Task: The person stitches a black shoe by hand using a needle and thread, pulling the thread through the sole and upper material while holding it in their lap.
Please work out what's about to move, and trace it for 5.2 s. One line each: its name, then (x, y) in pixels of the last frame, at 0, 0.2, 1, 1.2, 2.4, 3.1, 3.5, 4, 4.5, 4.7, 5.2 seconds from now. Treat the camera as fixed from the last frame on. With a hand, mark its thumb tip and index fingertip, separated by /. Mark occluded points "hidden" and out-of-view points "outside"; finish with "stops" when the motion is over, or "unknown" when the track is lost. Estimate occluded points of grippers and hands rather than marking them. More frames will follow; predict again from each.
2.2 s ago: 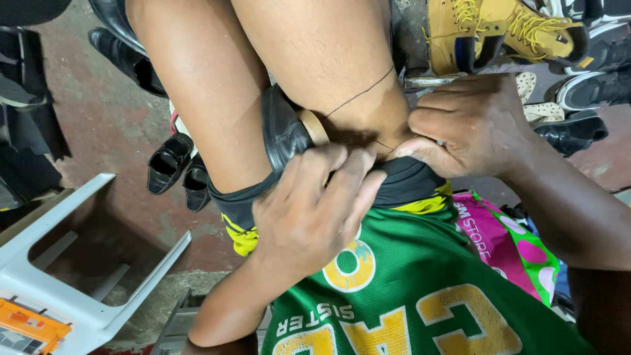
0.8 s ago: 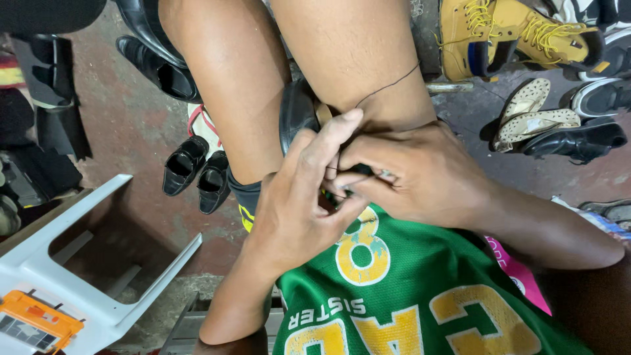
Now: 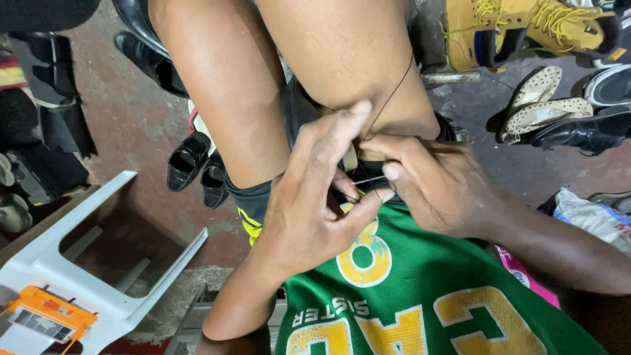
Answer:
black leather shoe with tan sole: (302, 113) (312, 139) (363, 118) (357, 122) (324, 136) (331, 137) (336, 130) (321, 139) (312, 142) (318, 143) (321, 152)
stitching awl with hooked needle: (383, 177) (425, 161) (472, 139) (483, 137) (398, 151) (399, 152) (407, 147) (430, 163) (364, 147) (374, 147) (457, 130)
black sewing thread: (386, 104) (382, 114) hidden hidden (278, 154) (282, 167) (248, 163) (387, 117) (395, 97) (398, 98) (392, 163)
left hand: (384, 194)/(349, 108) (257, 163)/(260, 146) (302, 154)/(305, 146) (367, 164)/(356, 138) (256, 171)/(220, 197) (230, 176)/(229, 178) (316, 167)/(319, 148) (327, 163)/(325, 158) (315, 161)/(317, 151) (318, 172)/(318, 125) (328, 179)/(330, 167)
right hand: (393, 167)/(381, 137) (413, 168)/(396, 127) (418, 163)/(428, 93) (429, 160)/(439, 88) (347, 177)/(348, 114) (354, 174)/(352, 109) (363, 171)/(362, 103) (399, 193)/(399, 95) (332, 190)/(345, 115) (342, 193)/(356, 124) (416, 150)/(428, 165)

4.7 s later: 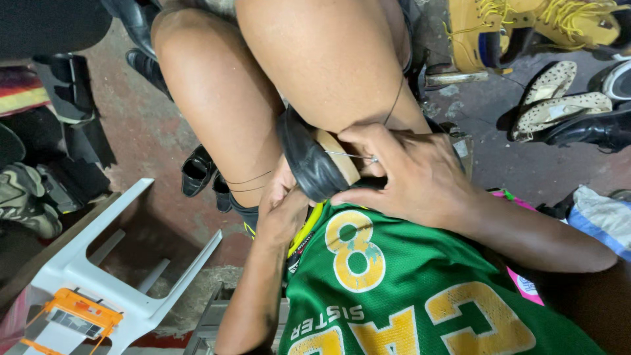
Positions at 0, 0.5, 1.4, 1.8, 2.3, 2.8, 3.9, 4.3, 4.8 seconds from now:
black leather shoe with tan sole: (314, 157) (319, 165) (314, 150) (279, 153) (291, 148) (283, 142) (305, 142) (303, 140) (311, 138)
stitching awl with hooked needle: (369, 159) (444, 143) (410, 174) (359, 197) (300, 224) (329, 195) (374, 166) (363, 166) (369, 159)
black sewing thread: (393, 106) (388, 173) (382, 160) (225, 214) (388, 100) stops
left hand: (316, 186)/(314, 139) (327, 191)/(329, 179) (339, 187)/(333, 176) (231, 205)/(251, 146) (263, 229)/(269, 146) (311, 216)/(294, 150) (341, 198)/(322, 159) (339, 192)/(319, 154) (338, 189)/(319, 151)
right hand: (340, 205)/(349, 137) (404, 165)/(419, 178) (399, 150)/(384, 175) (466, 141)/(443, 120) (326, 231)/(290, 217) (358, 201)/(323, 184) (407, 168)/(372, 161) (405, 166)/(365, 158) (372, 164)/(367, 157)

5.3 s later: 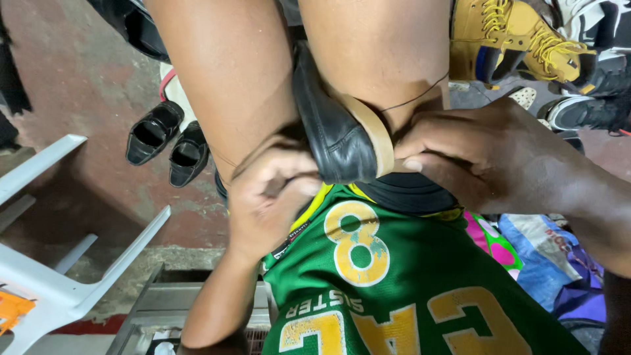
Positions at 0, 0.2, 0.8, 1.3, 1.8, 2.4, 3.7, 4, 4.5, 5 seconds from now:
black leather shoe with tan sole: (341, 128) (340, 131) (333, 127) (338, 134) (330, 136) (325, 129) (345, 125) (316, 140) (315, 128) (324, 123)
stitching awl with hooked needle: (406, 161) (433, 154) (440, 136) (435, 160) (402, 171) (387, 161) (415, 136) (437, 138) (420, 167) (414, 156)
black sewing thread: (414, 97) (265, 174) (297, 185) (404, 100) (393, 105) (390, 94) (383, 85) (372, 145) (371, 95) (368, 101)
left hand: (315, 181)/(313, 169) (182, 184)/(193, 190) (289, 194)/(278, 193) (302, 164)/(313, 161) (333, 182)/(338, 172) (314, 169)/(323, 156) (352, 172)/(336, 173) (318, 183)/(305, 169) (395, 185)/(410, 159) (317, 161)/(300, 128)
right hand: (413, 164)/(402, 158) (416, 163)/(410, 156) (417, 152)/(408, 143) (417, 171)/(405, 157) (407, 181)/(399, 169) (405, 172)/(395, 156) (414, 148)/(463, 132) (439, 142)/(483, 130) (420, 172)/(463, 155) (368, 193)/(366, 136)

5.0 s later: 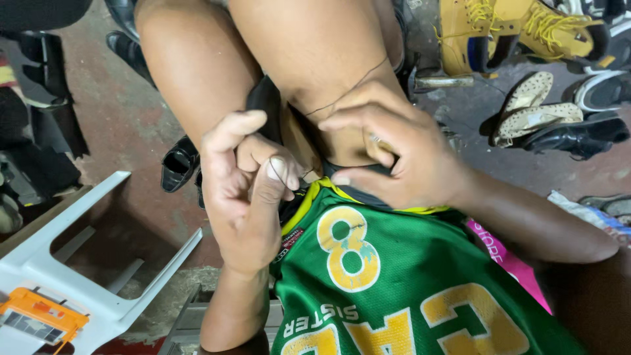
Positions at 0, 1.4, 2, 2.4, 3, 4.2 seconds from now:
black leather shoe with tan sole: (281, 123) (293, 135) (301, 154) (303, 151) (331, 129) (318, 132)
stitching awl with hooked needle: (377, 143) hidden hidden (418, 162) (412, 141) (386, 137)
black sewing thread: (340, 99) (374, 206) (371, 119) (378, 140) hidden (358, 135)
left hand: (280, 158)/(259, 131) (375, 203)/(306, 133) (376, 204)/(293, 121) (252, 185)/(246, 173) (309, 176)/(305, 180) (280, 166)/(277, 152)
right hand: (337, 183)/(327, 131) (353, 156)/(348, 156) (456, 127)/(447, 91) (411, 170)/(381, 130) (371, 172)/(364, 109) (341, 167)/(339, 107)

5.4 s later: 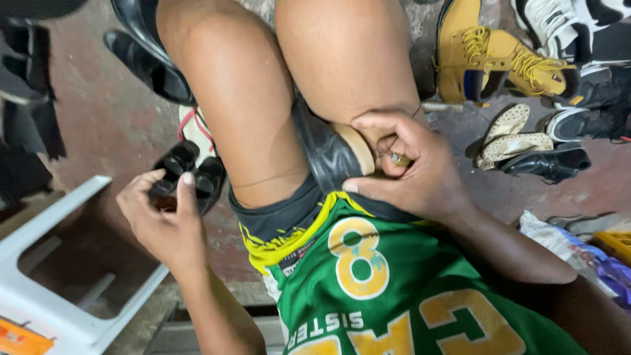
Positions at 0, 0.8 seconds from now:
black leather shoe with tan sole: (331, 150) (311, 157)
stitching awl with hooked needle: (397, 158) (408, 169)
black sewing thread: (268, 179) (379, 138)
left hand: (188, 174)/(166, 170) (318, 182)/(313, 171)
right hand: (350, 184)/(359, 122) (405, 204)/(382, 125)

